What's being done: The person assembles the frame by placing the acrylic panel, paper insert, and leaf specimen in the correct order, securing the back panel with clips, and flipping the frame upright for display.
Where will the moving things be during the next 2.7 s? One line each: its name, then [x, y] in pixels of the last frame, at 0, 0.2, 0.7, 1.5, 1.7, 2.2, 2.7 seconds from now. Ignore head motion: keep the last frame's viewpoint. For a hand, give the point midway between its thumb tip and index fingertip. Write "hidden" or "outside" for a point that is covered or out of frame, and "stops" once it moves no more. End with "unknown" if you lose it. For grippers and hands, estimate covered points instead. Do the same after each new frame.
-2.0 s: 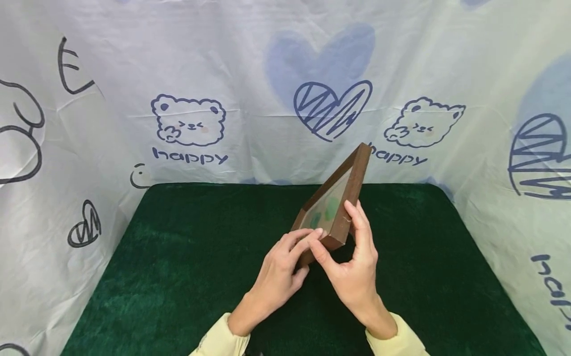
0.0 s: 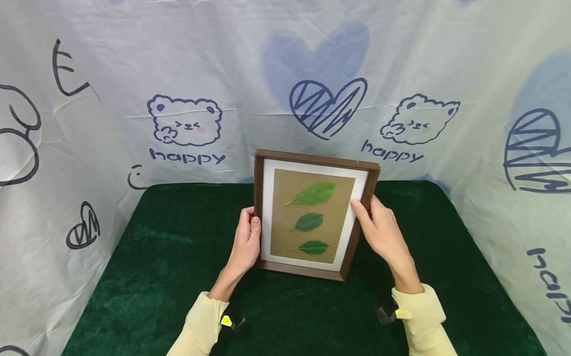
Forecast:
wooden picture frame with three leaves: [310, 215] [307, 212] [298, 203] [293, 210] [294, 211] [295, 212] [296, 207]
left hand: [260, 211] [257, 211] [252, 208] [245, 203] [249, 206] [256, 211] [255, 205]
right hand: [349, 198] [345, 198] [335, 207] [331, 207] [330, 203] [330, 202] [332, 199]

